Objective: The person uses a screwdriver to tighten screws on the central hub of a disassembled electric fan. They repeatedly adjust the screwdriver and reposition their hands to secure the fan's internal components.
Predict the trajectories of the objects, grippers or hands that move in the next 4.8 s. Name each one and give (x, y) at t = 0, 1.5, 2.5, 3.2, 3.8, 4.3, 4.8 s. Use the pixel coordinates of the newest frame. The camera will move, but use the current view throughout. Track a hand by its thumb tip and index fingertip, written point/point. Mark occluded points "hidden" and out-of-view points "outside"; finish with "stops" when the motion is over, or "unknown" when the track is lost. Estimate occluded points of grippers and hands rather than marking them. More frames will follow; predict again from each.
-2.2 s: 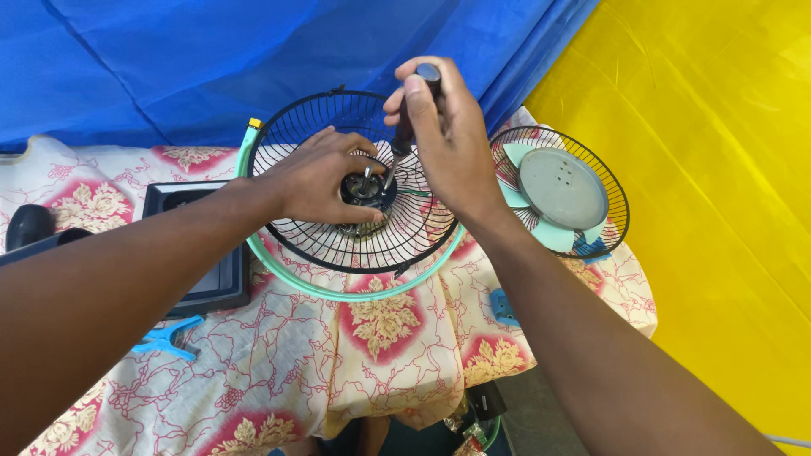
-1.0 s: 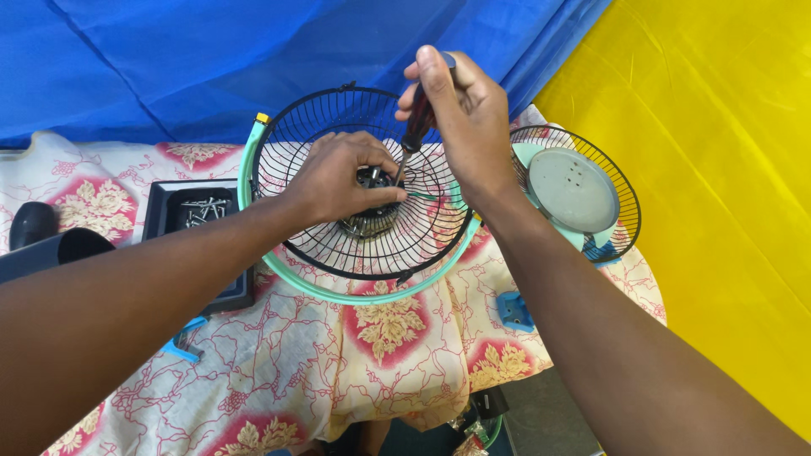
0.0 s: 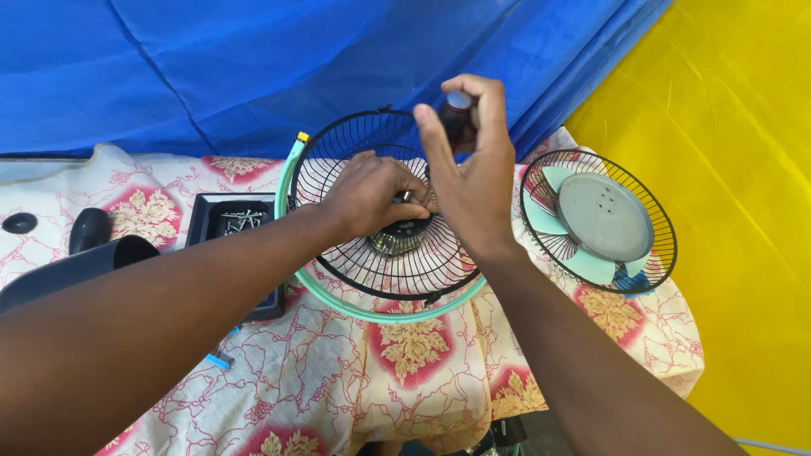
screwdriver with dark red and black handle: (452, 124) (538, 169) (534, 215) (530, 217) (546, 215) (544, 267) (519, 257)
black wire fan guard with motor hub and mint green bracket: (399, 212) (400, 208) (424, 222) (420, 223) (423, 226) (416, 223) (417, 219)
left hand: (423, 219)/(426, 208) (410, 220)/(389, 188) (431, 230)/(417, 215) (429, 246)/(419, 180) (426, 238)/(420, 182) (423, 230)/(426, 184) (425, 229)/(418, 189)
right hand: (420, 108)/(447, 88) (554, 95)/(555, 122) (509, 230)/(516, 209) (507, 233)/(515, 219) (518, 195)/(542, 214) (536, 226)/(536, 222) (504, 231)/(518, 212)

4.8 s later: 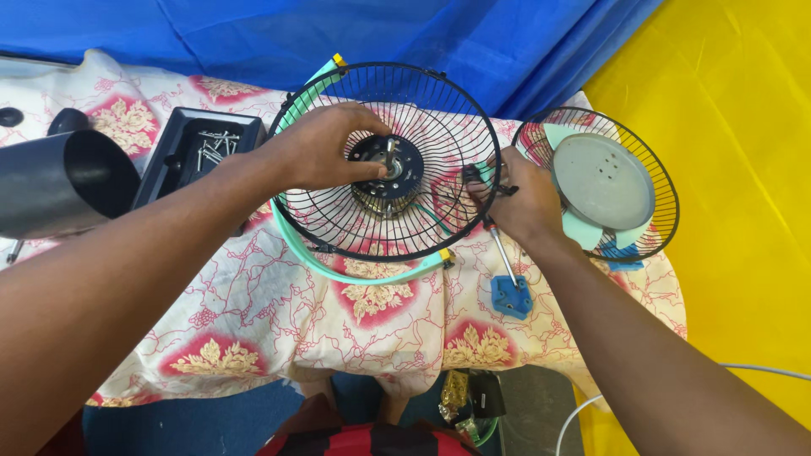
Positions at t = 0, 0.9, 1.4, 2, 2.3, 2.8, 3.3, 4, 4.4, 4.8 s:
small silver screw: hidden (407, 114) (418, 121) (428, 124) (425, 122) (419, 118) (425, 140) (418, 143) (414, 148) hidden
small silver screw: hidden hidden hidden (239, 128) (339, 82) hidden hidden hidden hidden hidden
left hand: (384, 174)/(384, 132) (238, 134)/(222, 131) (228, 159)/(210, 150) (228, 117)/(198, 106) (317, 69)/(307, 54) (376, 140)/(373, 104) (389, 182)/(394, 124) (395, 162)/(405, 129) (396, 162)/(405, 127) (406, 202)/(406, 125)
right hand: (475, 189)/(493, 170) (402, 119)/(405, 116) (407, 126)/(409, 126) (417, 125)/(419, 126) (380, 85)/(380, 90) (414, 124)/(413, 114) (418, 143)/(422, 145) (420, 152)/(418, 148) (415, 152)/(415, 146) (414, 159)/(415, 159)

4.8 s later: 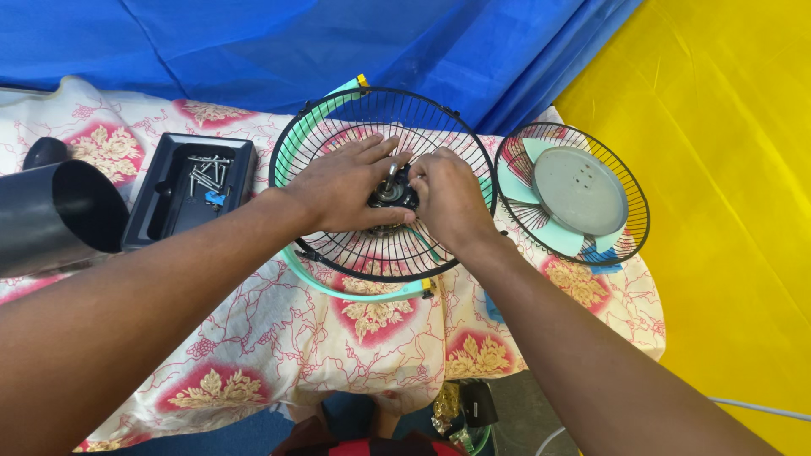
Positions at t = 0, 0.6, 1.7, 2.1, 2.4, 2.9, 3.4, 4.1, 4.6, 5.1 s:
screwdriver with dark red and black handle: hidden hidden hidden hidden hidden hidden hidden (474, 226) (474, 226) (497, 211)
left hand: (411, 225)/(407, 148) (410, 227)/(405, 153) (413, 225)/(408, 151) (414, 225)/(408, 151) (413, 226)/(407, 153) (414, 222)/(402, 152) (412, 211)/(400, 170) (402, 180)/(404, 176) (405, 179)/(397, 179) (402, 183)/(396, 175)
right hand: (415, 181)/(417, 181) (417, 180)/(413, 176) (409, 181)/(425, 183) (416, 184)/(421, 185) (411, 178)/(412, 170) (414, 183)/(418, 181) (403, 178)/(426, 197) (493, 212)/(490, 206) (468, 225)/(481, 196) (507, 201)/(490, 203)

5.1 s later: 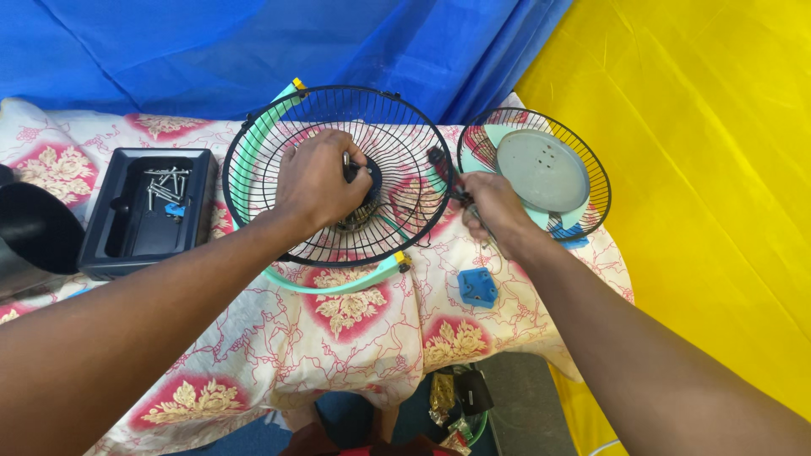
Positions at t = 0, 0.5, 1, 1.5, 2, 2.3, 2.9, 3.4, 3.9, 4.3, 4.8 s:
screwdriver with dark red and black handle: (461, 196) (474, 88) (408, 116) (407, 119) (404, 118) (396, 120) (393, 117) (398, 110) (391, 99) (395, 105) (399, 110)
left hand: (363, 176)/(356, 168) (359, 176)/(364, 176) (362, 184)/(355, 173) (363, 182)/(357, 172) (369, 187)/(359, 172) (369, 182)/(360, 174) (369, 182)/(366, 171) (373, 182)/(367, 170) stops
right hand: (470, 186)/(455, 190) (495, 22)/(477, 48) (421, 83)/(451, 42) (415, 95)/(439, 61) (462, 50)/(419, 55) (402, 57)/(433, 62) (397, 64)/(397, 68) (426, 43)/(383, 52) (419, 32)/(369, 37) (370, 38)/(383, 52) (376, 63)/(397, 68)

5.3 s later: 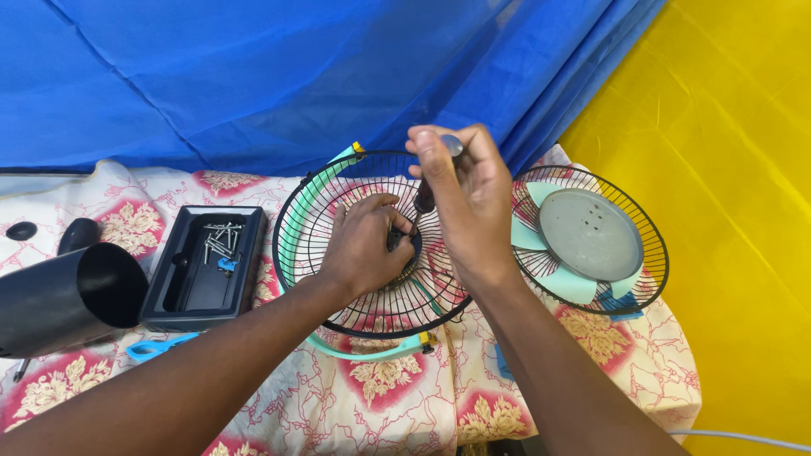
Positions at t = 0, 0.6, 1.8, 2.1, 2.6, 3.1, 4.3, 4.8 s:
screwdriver with dark red and black handle: (426, 199) (421, 198) (411, 193) (411, 196) (406, 196) (412, 195) (412, 193) (396, 192)
right hand: (430, 142)/(427, 149) (423, 134)/(437, 144) (388, 135)/(414, 145) (435, 131)/(402, 138) (413, 122)/(408, 131) (392, 135)/(420, 145) (392, 136)/(412, 151) (395, 135)/(382, 144)

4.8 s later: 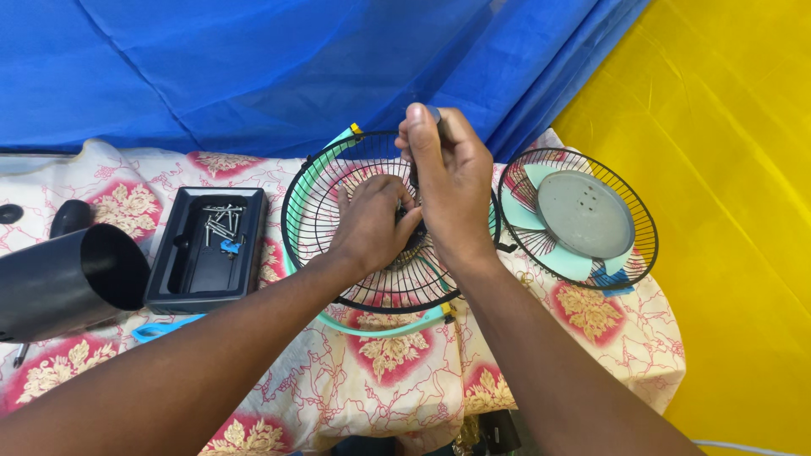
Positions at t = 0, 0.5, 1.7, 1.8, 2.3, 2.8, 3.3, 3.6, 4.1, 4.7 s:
screwdriver with dark red and black handle: (417, 172) (420, 168) (428, 174) (429, 174) (422, 178) (445, 176) (431, 175) (437, 175) (426, 173) (437, 178)
right hand: (420, 114)/(403, 124) (400, 102)/(426, 123) (462, 98)/(425, 109) (464, 100)/(414, 106) (412, 113)/(449, 139) (439, 87)/(446, 107) (451, 103)/(424, 120) (399, 109)/(443, 150) (454, 103)/(417, 109) (401, 114)/(442, 153)

